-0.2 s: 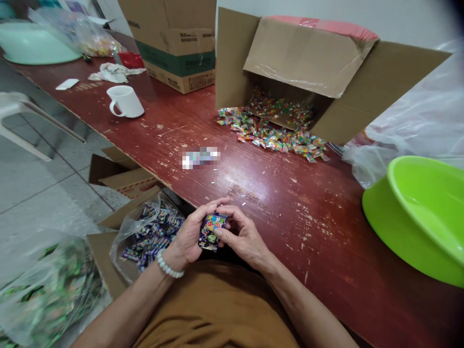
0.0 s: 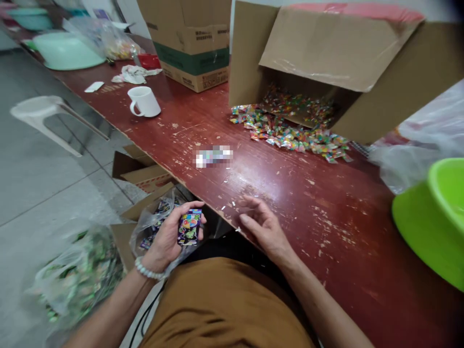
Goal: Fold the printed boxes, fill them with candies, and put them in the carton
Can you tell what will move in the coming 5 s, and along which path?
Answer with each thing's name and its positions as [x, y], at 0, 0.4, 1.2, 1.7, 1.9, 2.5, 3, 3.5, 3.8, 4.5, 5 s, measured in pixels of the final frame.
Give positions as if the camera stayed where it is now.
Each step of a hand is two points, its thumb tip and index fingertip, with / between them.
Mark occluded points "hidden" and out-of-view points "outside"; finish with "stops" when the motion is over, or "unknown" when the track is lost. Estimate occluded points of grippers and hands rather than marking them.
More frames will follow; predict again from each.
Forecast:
small purple printed box: [189, 227] [203, 232] hidden hidden hidden hidden hidden hidden hidden hidden hidden
small purple printed box: [214, 156] [214, 156] [212, 156] [214, 151] [230, 179] [245, 203] [240, 209] [236, 220] [238, 218] [243, 209] [242, 221]
left hand: [199, 205]/[209, 202] [208, 210]/[215, 206] [206, 159]/[199, 147] [210, 152]/[199, 156] [220, 179]/[209, 183] [241, 205]/[232, 203] [256, 216]/[250, 226] [252, 242]/[249, 232] [254, 238]/[248, 228] [248, 212]/[233, 188] [246, 205]/[242, 203]
right hand: [239, 216]/[240, 200] [207, 235]/[204, 216] [243, 211]/[239, 208] [244, 205]/[243, 200] [250, 190]/[256, 179] [252, 195]/[257, 193] [248, 205]/[249, 203] [246, 222]/[251, 222] [244, 235]/[247, 223] [253, 197]/[249, 193] [251, 200]/[252, 201]

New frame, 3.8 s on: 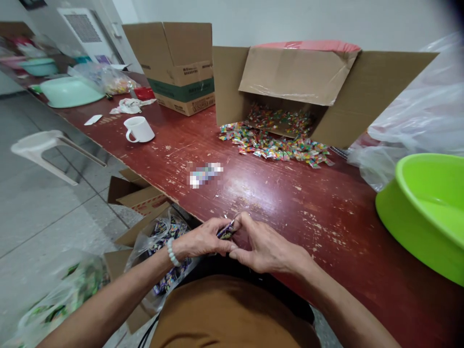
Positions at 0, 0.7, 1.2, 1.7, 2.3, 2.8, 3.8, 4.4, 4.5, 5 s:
small purple printed box: [226, 231] [230, 222] [230, 234] [225, 240] [230, 228] [227, 207] [208, 230] [215, 221] [213, 222] [211, 228]
small wrapped candy: hidden hidden hidden hidden hidden hidden [254, 169] [227, 210] [229, 207] hidden
left hand: [242, 250]/[237, 241] [234, 224]/[221, 203] [232, 218]/[230, 217] [228, 209]/[240, 221] [227, 204]/[242, 208] [232, 201]/[230, 197] [214, 237]/[215, 232] [219, 229]/[222, 222] [217, 229]/[221, 223] [219, 223]/[223, 217]
right hand: [232, 248]/[235, 235] [238, 210]/[236, 206] [236, 213]/[239, 214] [237, 219]/[232, 221] [234, 209]/[233, 213] [257, 170]/[253, 161] [255, 171]/[254, 171] [233, 206]/[229, 204] [233, 205]/[230, 206] [221, 212]/[225, 207]

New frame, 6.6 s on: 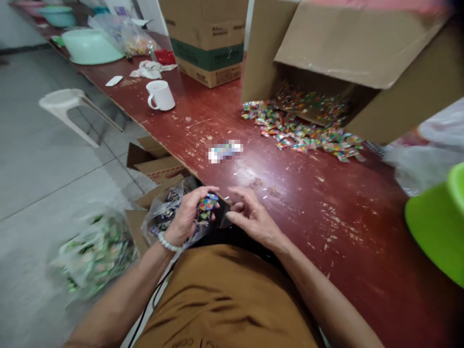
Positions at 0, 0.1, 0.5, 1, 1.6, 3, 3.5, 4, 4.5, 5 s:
small purple printed box: [225, 151] [225, 151] [225, 151] [226, 150] [245, 197] [239, 201] [248, 200] [248, 210] [239, 213] [242, 210]
left hand: [208, 191]/[216, 189] [187, 194]/[192, 191] [197, 152]/[193, 142] [223, 154]/[216, 149] [243, 199]/[242, 199] [255, 216]/[249, 214] [252, 203]/[238, 183] [247, 198]/[246, 195] [240, 186]/[253, 195] [240, 187]/[252, 207]
right hand: [228, 212]/[228, 192] [237, 206]/[239, 187] [245, 205]/[244, 201] [248, 202]/[244, 200] [255, 183]/[254, 177] [246, 209]/[246, 191] [254, 191]/[253, 184] [253, 192]/[256, 193] [249, 197]/[246, 202] [247, 191]/[248, 195]

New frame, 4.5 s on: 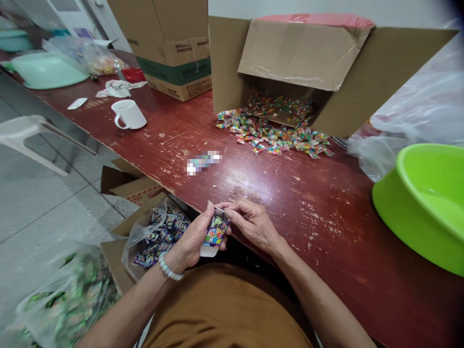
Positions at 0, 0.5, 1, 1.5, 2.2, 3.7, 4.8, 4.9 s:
small purple printed box: [215, 231] [218, 228] [215, 244] [184, 249] [203, 227] hidden hidden hidden
small purple printed box: [204, 161] [204, 161] [204, 161] [204, 161] [204, 161] [204, 161] [220, 195] [220, 209]
left hand: [216, 201]/[232, 207] [216, 202]/[233, 220] [221, 226]/[221, 224] [190, 251]/[194, 246] [202, 203]/[216, 211] [159, 222]/[161, 215] [219, 203]/[211, 185] [222, 215]/[217, 197]
right hand: [225, 212]/[224, 217] [222, 206]/[225, 209] [245, 162]/[244, 156] [247, 157]/[243, 160] [216, 202]/[214, 193] [221, 215]/[221, 200] [236, 195]/[235, 186] [231, 202]/[230, 197]

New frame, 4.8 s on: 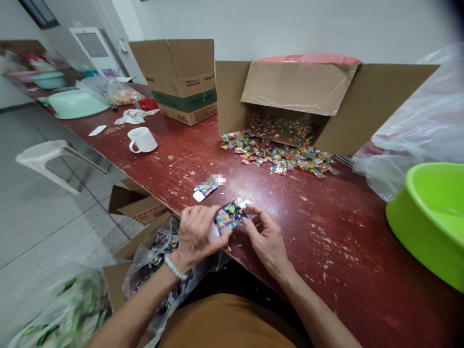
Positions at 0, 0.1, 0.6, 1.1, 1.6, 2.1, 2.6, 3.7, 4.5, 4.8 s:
small purple printed box: [228, 217] [229, 232] [229, 247] [222, 269] [222, 252] [230, 239] [230, 256] [229, 254] [229, 250] [223, 267]
left hand: [227, 227]/[220, 207] [231, 241]/[225, 221] [234, 249]/[227, 240] [233, 272]/[233, 259] [240, 272]/[239, 260] [234, 245]/[224, 225] [231, 239]/[228, 236] [230, 226]/[242, 233] [232, 222]/[238, 215] [225, 251]/[223, 250]
right hand: [245, 219]/[244, 209] [240, 226]/[239, 220] [238, 242]/[239, 231] [230, 254]/[235, 255] [230, 277]/[220, 248] [238, 230]/[235, 235] [234, 231]/[240, 237] [231, 227]/[235, 229] [237, 230]/[231, 233] [272, 173]/[271, 162]

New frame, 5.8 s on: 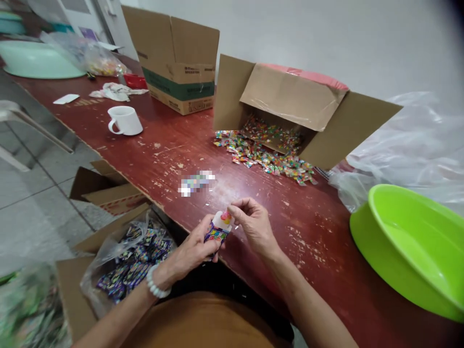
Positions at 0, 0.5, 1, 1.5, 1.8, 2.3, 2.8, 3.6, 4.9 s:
small purple printed box: [217, 235] [205, 249] [204, 252] [201, 255] [192, 257] hidden hidden hidden hidden
small purple printed box: [197, 182] [197, 182] [197, 182] [197, 182] [197, 182] [197, 182] [199, 182] [213, 232] [214, 227]
left hand: [225, 242]/[226, 227] [216, 231]/[221, 236] [209, 223]/[215, 230] [196, 218]/[222, 220] [202, 227]/[214, 222] [126, 221]/[125, 213] [200, 188]/[194, 180] [218, 229]/[205, 231] [232, 241]/[226, 235]
right hand: [229, 207]/[233, 208] [217, 235]/[211, 240] unknown

